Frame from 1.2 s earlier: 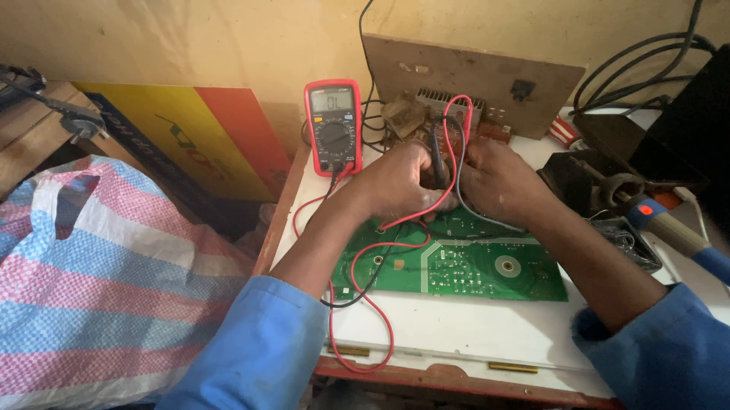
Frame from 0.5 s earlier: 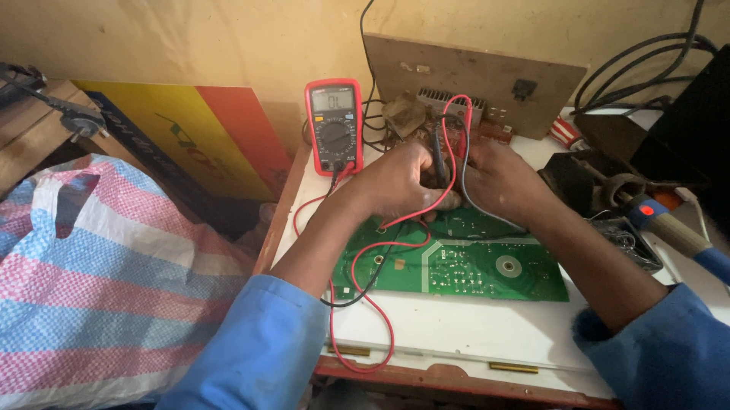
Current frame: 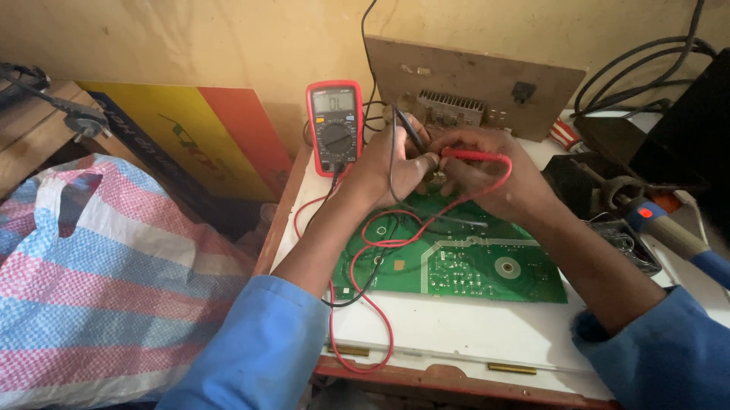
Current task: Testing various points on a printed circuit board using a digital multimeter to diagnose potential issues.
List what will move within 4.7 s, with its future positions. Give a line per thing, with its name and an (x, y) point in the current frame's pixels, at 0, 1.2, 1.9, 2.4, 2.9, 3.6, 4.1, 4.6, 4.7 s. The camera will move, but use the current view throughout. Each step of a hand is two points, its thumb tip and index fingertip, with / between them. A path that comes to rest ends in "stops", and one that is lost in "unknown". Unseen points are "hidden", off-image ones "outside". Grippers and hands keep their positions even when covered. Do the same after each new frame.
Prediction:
red multimeter probe: (465, 155) (454, 168) (453, 172) (451, 174) (452, 173) (473, 171) (478, 151) (470, 150) (470, 150)
black multimeter probe: (414, 136) (428, 147) (426, 149) (425, 151) (426, 149) (425, 140) (435, 159) (442, 167) (441, 166)
left hand: (441, 162)/(435, 150) (309, 127)/(299, 113) (317, 122)/(322, 123) (360, 120)/(333, 124) (366, 120)/(339, 124) (439, 148)/(438, 157) (449, 172)/(432, 185) (458, 195)/(450, 205) (459, 195)/(448, 205)
right hand: (445, 161)/(433, 152) (420, 164)/(414, 162) (411, 167)/(403, 164) (407, 166)/(402, 171) (403, 165)/(406, 182) (429, 178)/(436, 182) (451, 180)/(458, 202) (456, 182)/(457, 198) (457, 182)/(454, 195)

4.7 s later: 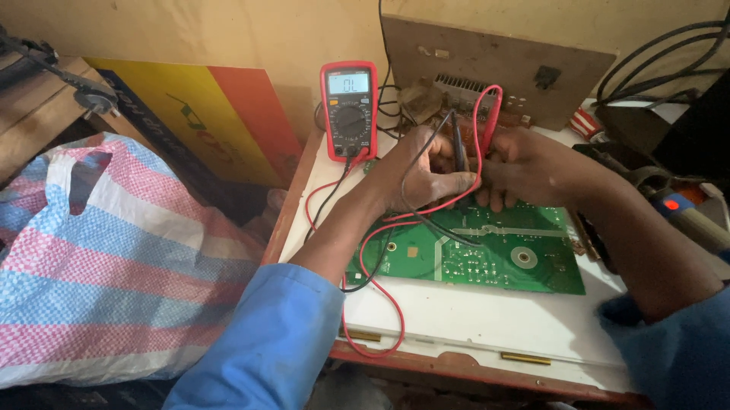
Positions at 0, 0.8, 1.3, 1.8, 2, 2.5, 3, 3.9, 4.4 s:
red multimeter probe: (488, 136) (476, 135) (474, 136) (482, 138) (484, 138) (486, 136) (506, 145) stops
left hand: (477, 181)/(464, 191) (478, 185)/(465, 193) (481, 188)/(471, 195) (473, 168)/(464, 179) (467, 166)/(462, 175) (475, 168)/(460, 176) (469, 180)/(461, 183) (471, 180)/(459, 182) (476, 177)/(469, 182)
right hand: (473, 168)/(470, 182) (466, 166)/(453, 174) (462, 164)/(450, 167) (471, 162)/(467, 174) (468, 158)/(470, 182) (473, 158)/(474, 188) (477, 166)/(477, 194) (481, 168)/(485, 200) (475, 165)/(479, 196)

